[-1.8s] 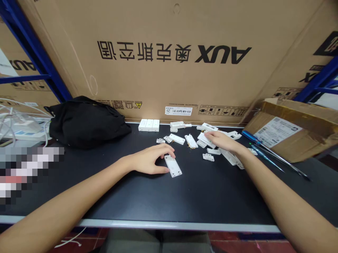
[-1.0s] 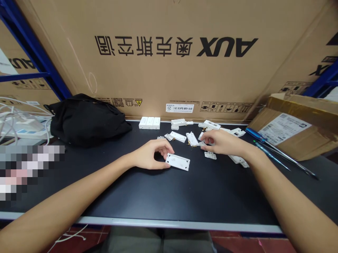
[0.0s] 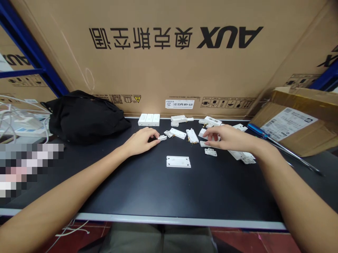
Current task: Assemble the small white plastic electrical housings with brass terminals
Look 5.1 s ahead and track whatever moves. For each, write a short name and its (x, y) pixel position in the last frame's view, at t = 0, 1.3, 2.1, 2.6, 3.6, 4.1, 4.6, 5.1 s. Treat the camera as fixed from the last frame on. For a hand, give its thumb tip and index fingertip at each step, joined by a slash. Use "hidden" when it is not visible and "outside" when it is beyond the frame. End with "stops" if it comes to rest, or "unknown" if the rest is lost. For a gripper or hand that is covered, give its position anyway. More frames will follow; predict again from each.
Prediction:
small white terminal block: (162, 138) (176, 146) (182, 146) stops
small white terminal block: (168, 134) (168, 134) (168, 133) (165, 135) (162, 133) (158, 136) stops
white rectangular housing cover: (204, 134) (204, 134) (204, 134) (204, 134) (204, 134) (204, 131) (207, 132) (207, 125)
left hand: (159, 141)/(158, 139) (169, 148)/(172, 149) (171, 137)/(172, 130) (171, 137)/(169, 135) (168, 134)/(166, 134) (160, 138)/(165, 133) (161, 138)/(161, 137) (161, 138)/(161, 136)
right hand: (206, 144)/(205, 141) (178, 150)/(173, 147) (184, 150)/(180, 144) (185, 151)/(181, 145) (205, 129)/(203, 127) (203, 132)/(203, 130) (204, 134)/(205, 131) (210, 125)/(209, 123)

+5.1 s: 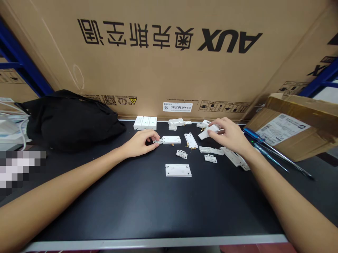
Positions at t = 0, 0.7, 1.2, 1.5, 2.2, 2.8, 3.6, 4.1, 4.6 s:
small white terminal block: (182, 154) (182, 154) (182, 154) (182, 154) (181, 157) (189, 158) stops
small white terminal base: (205, 150) (205, 150) (204, 149) (201, 154) stops
white rectangular housing cover: (209, 131) (202, 135) (202, 135) (202, 135) (202, 135) (202, 135) (206, 134) stops
left hand: (158, 143)/(159, 142) (157, 144)/(159, 138) (167, 169)/(167, 168) (165, 168)/(165, 168) (165, 164)/(165, 165) (157, 143)/(159, 139) (159, 142)/(162, 140) (162, 144)/(160, 144) (163, 143)/(159, 142)
right hand: (209, 131)/(208, 128) (209, 140)/(208, 132) (201, 150)/(204, 150) (199, 156)/(201, 154) (183, 160)/(184, 157) (191, 162)/(193, 157) (202, 137)/(205, 132) (200, 136)/(203, 130) (206, 132)/(209, 127)

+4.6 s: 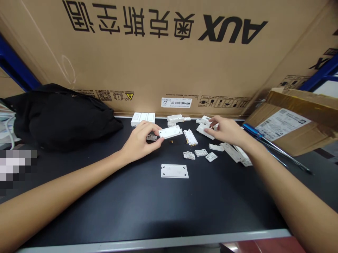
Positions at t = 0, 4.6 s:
white flat plate with corner holes: (174, 171) (164, 163)
white flat plate with corner holes: (171, 131) (146, 137)
left hand: (162, 140)/(158, 139) (152, 167)/(159, 161)

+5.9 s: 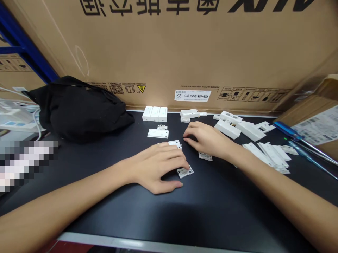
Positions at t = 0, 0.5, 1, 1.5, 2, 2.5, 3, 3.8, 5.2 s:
small white terminal base: (185, 171) (185, 174) (185, 174) (185, 178) (185, 178) (185, 179) (186, 178) (187, 181) (187, 176)
small brass terminal: hidden (192, 153) (191, 166) (195, 174) (194, 172) (188, 176) (188, 177) hidden hidden
small brass terminal: hidden hidden hidden (209, 145) (209, 145) (209, 145) (209, 145) (211, 145) (190, 174)
left hand: (182, 184)/(186, 172) (179, 184)/(184, 174) (181, 180)/(184, 177) (182, 187)/(183, 180) (181, 187)/(183, 179) (182, 188)/(183, 179) (181, 186)/(182, 179) (182, 179)/(186, 179) (183, 182)/(186, 180)
right hand: (186, 138)/(185, 138) (197, 153)/(196, 157) (200, 167)/(194, 173) (201, 173)/(194, 178) (200, 171)/(196, 178) (194, 176)/(192, 183) (193, 176)/(189, 182) (215, 145)/(212, 146) (197, 173)/(195, 179)

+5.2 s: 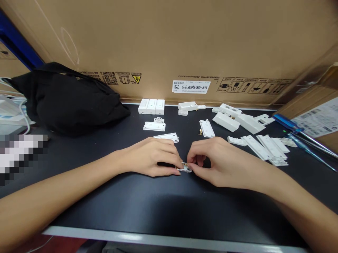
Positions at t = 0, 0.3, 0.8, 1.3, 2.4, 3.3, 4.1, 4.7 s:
small white terminal base: (184, 167) (185, 167) (185, 168) (186, 167) (178, 166) (181, 175) stops
small brass terminal: hidden hidden hidden hidden (174, 165) (176, 178) stops
small brass terminal: (187, 165) (187, 166) (190, 166) (188, 165) (183, 168) (186, 173) stops
small brass contact piece: hidden hidden hidden hidden hidden (180, 139) (181, 143) (181, 155)
left hand: (180, 174)/(183, 172) (180, 173)/(184, 171) (180, 175)/(183, 171) (181, 170)/(183, 169) (175, 170)/(181, 167) (184, 151)/(178, 149) (177, 147)/(181, 149) (178, 161)/(180, 162)
right hand: (194, 165)/(192, 171) (195, 164)/(191, 172) (200, 168)/(200, 177) (228, 121)/(223, 118) (204, 113)/(202, 112) (179, 142)/(180, 139) (182, 147)/(180, 146) (186, 154)/(185, 160)

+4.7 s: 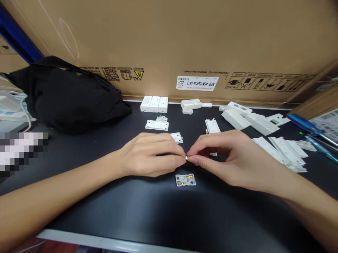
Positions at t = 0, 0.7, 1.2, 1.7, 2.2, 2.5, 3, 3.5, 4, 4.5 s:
white flat plate with corner holes: (174, 138) (174, 138) (174, 138) (174, 138) (174, 138) (174, 138) (174, 138) (177, 139) (181, 139) (181, 139)
white rectangular housing cover: (236, 118) (236, 118) (236, 118) (236, 118) (236, 118) (236, 118) (236, 118) (236, 118) (240, 118) (282, 87)
small brass contact piece: (186, 158) (187, 178) stops
left hand: (182, 166)/(185, 166) (183, 187)/(181, 184) (182, 187)/(182, 184) (182, 187)/(183, 186) (182, 187)/(182, 186) (182, 187)/(180, 187) (183, 190)/(184, 181) (176, 150)/(173, 149) (176, 148)/(179, 144) (175, 148)/(178, 145)
right hand: (192, 158)/(190, 164) (194, 174)/(196, 188) (195, 175)/(195, 188) (205, 180)/(196, 193) (205, 183)/(204, 195) (205, 185)/(200, 193) (208, 180)/(201, 190) (277, 131)/(270, 135) (247, 121)/(248, 119) (302, 83)/(284, 92)

